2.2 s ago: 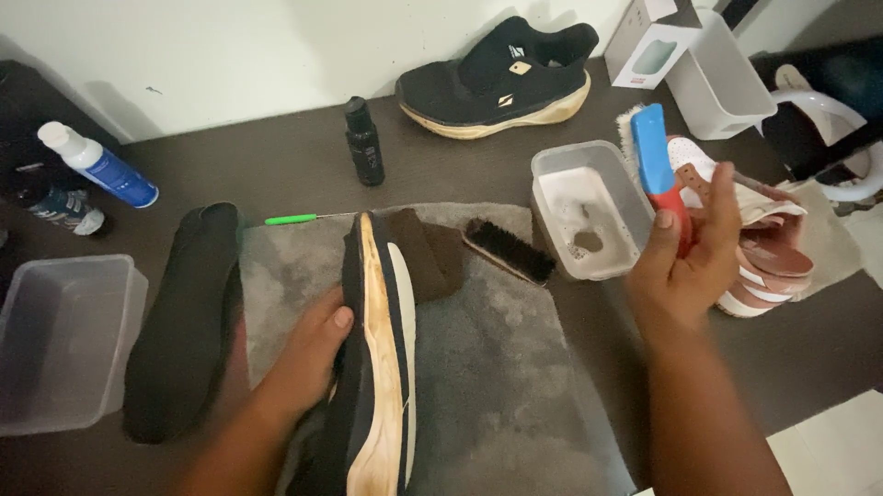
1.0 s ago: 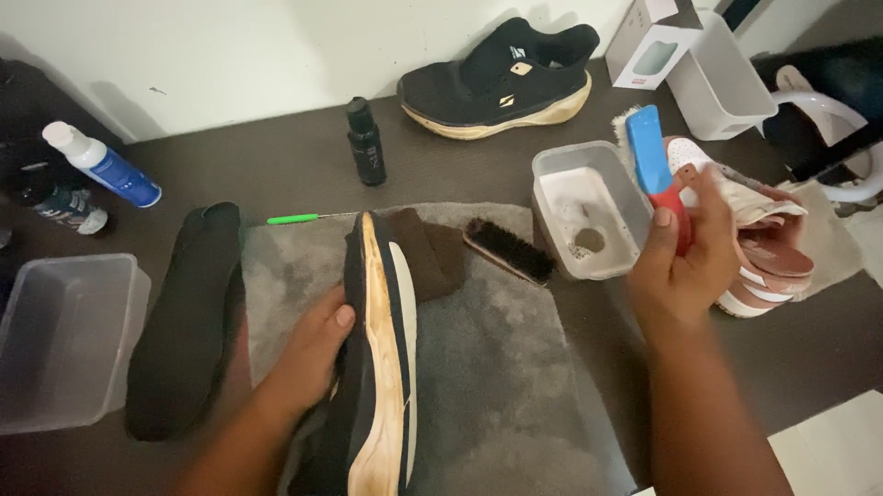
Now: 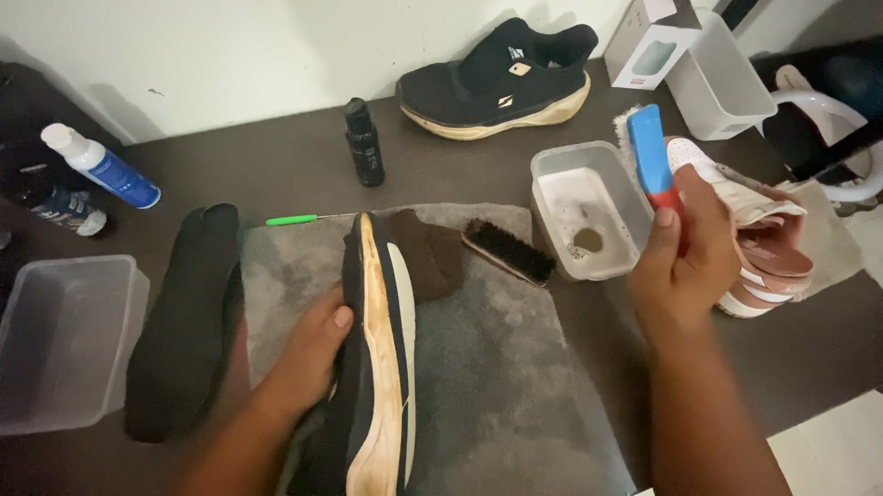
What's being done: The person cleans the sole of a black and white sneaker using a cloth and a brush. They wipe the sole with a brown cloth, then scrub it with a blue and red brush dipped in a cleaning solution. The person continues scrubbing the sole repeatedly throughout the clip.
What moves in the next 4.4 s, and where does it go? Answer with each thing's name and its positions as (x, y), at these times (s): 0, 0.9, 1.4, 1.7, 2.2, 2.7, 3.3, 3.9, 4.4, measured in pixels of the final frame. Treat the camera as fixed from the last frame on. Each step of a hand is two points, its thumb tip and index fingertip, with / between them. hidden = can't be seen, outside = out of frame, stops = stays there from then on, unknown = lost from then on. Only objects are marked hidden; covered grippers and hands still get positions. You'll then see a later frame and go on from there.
blue and red scrub brush: (660, 185) (657, 187) (660, 185) (654, 188) (657, 186) (660, 185) (661, 185) (651, 188) (635, 191)
right hand: (672, 208)/(661, 202) (669, 212)/(690, 177) (670, 211)/(692, 175) (665, 210)/(673, 179) (665, 214)/(704, 170) (673, 210)/(689, 178) (669, 211)/(726, 173) (664, 214)/(679, 183) (649, 216)/(663, 181)

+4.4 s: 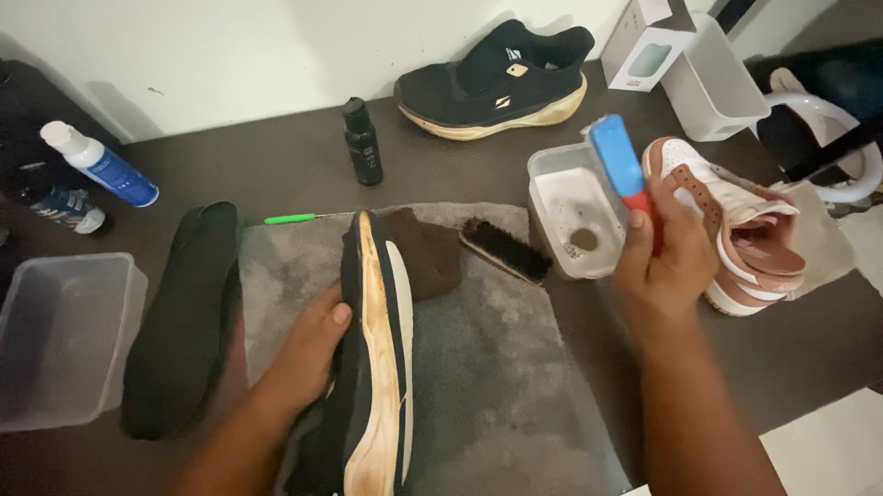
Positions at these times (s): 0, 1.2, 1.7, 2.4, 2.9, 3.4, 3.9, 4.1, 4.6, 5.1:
black sneaker with cream sole: (367, 361) (368, 363) (362, 371) (348, 378) (342, 375) (363, 372) (364, 367) stops
blue and red scrub brush: (631, 190) (635, 190) (631, 203) (446, 376) (436, 374) (420, 378) (394, 374) (412, 325) (392, 370) (397, 372)
left hand: (347, 310)/(387, 293) (348, 307)/(381, 292) (348, 305)/(382, 288) (353, 304)/(359, 271) (386, 253)/(365, 181) (423, 267)/(396, 197) (424, 261)/(400, 196) (429, 261)/(403, 198) (426, 261)/(401, 198) (416, 257)/(399, 201)
right hand: (643, 214)/(657, 180) (651, 209)/(660, 189) (661, 220)/(653, 202) (465, 392)/(459, 350) (454, 375)/(437, 348) (416, 349)/(450, 333) (399, 341)/(407, 332) (405, 278)/(433, 282) (380, 335)/(395, 338) (386, 325)/(411, 324)

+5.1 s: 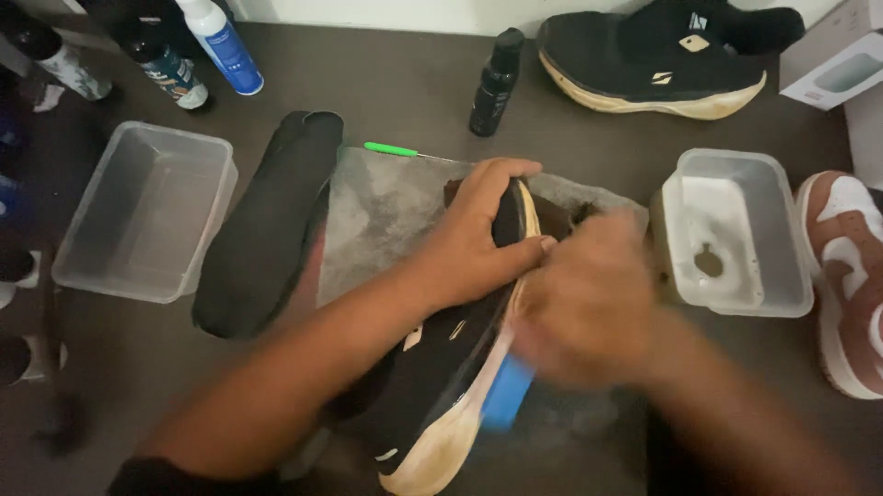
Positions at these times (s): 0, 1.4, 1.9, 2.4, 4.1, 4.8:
blue and red scrub brush: (517, 373) (537, 331) (518, 365) (507, 384) (494, 408) (502, 390)
right hand: (519, 318)/(541, 323) (537, 276)/(590, 308) (529, 303)/(564, 320) (509, 337)/(536, 346) (491, 339)/(530, 354) (499, 332)/(535, 350)

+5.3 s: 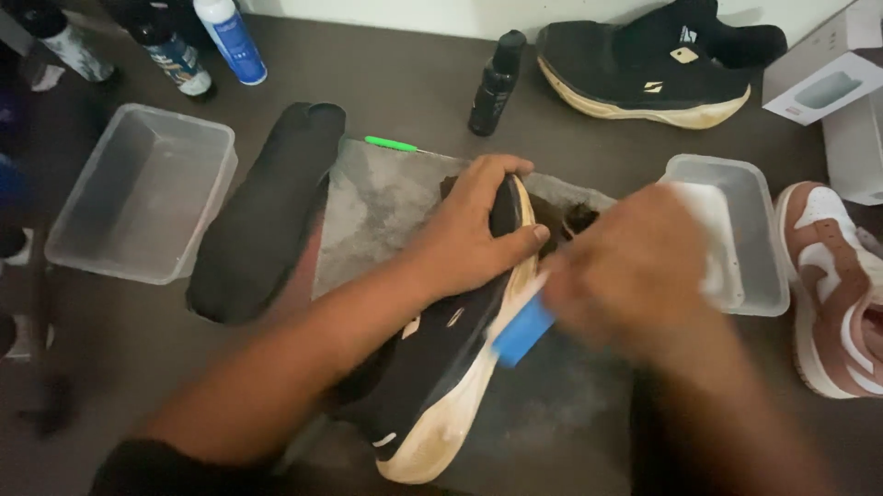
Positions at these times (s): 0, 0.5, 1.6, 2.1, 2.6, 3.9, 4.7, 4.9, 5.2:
blue and red scrub brush: (537, 317) (498, 399) (528, 326) (476, 404) (499, 372) (485, 402) (514, 339) (479, 400) (523, 310)
right hand: (543, 271)/(574, 296) (491, 330)/(521, 347) (552, 262)/(591, 286) (487, 347)/(509, 365) (508, 316)/(531, 324) (531, 323)/(544, 327) (531, 287)/(554, 314) (501, 320)/(533, 331) (559, 234)/(591, 268)

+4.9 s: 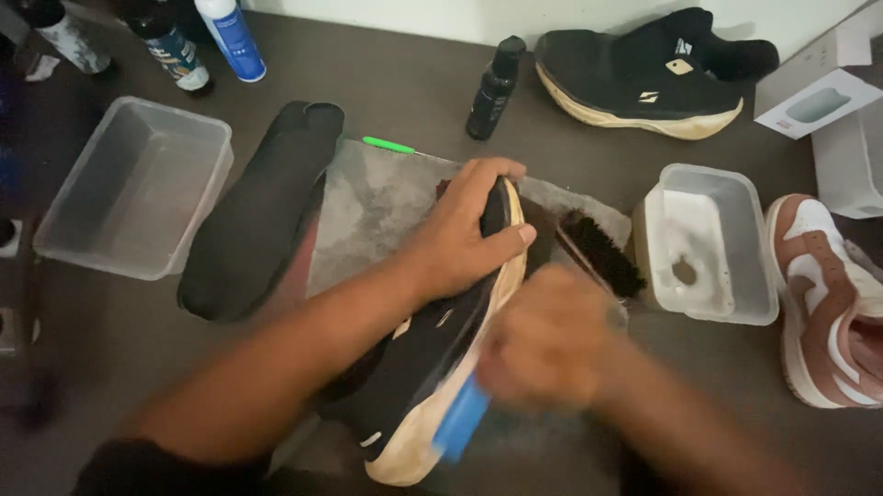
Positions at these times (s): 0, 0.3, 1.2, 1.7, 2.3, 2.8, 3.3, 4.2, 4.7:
blue and red scrub brush: (473, 400) (519, 310) (511, 333) (497, 321) (528, 280) (483, 356) (507, 337) (464, 416) (531, 296)
right hand: (496, 319)/(528, 331) (556, 235)/(586, 270) (565, 226)/(588, 264) (533, 270)/(553, 309) (530, 267)/(551, 301) (519, 295)/(547, 304) (537, 285)/(555, 307) (503, 335)/(523, 356) (549, 255)/(578, 287)

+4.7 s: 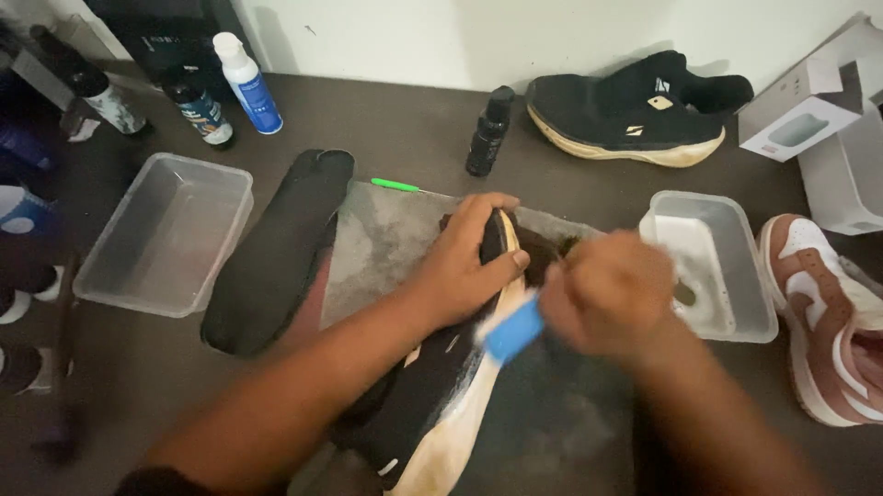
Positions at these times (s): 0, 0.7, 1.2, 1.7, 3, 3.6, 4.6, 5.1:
blue and red scrub brush: (530, 318) (521, 341) (507, 341) (490, 391) (485, 418) (546, 310) (531, 324) (478, 412)
right hand: (543, 279)/(572, 309) (538, 293)/(554, 320) (555, 261)/(568, 283) (510, 342)/(526, 360) (479, 353)/(516, 377) (559, 249)/(587, 277) (541, 294)/(554, 307) (557, 333)/(569, 333)

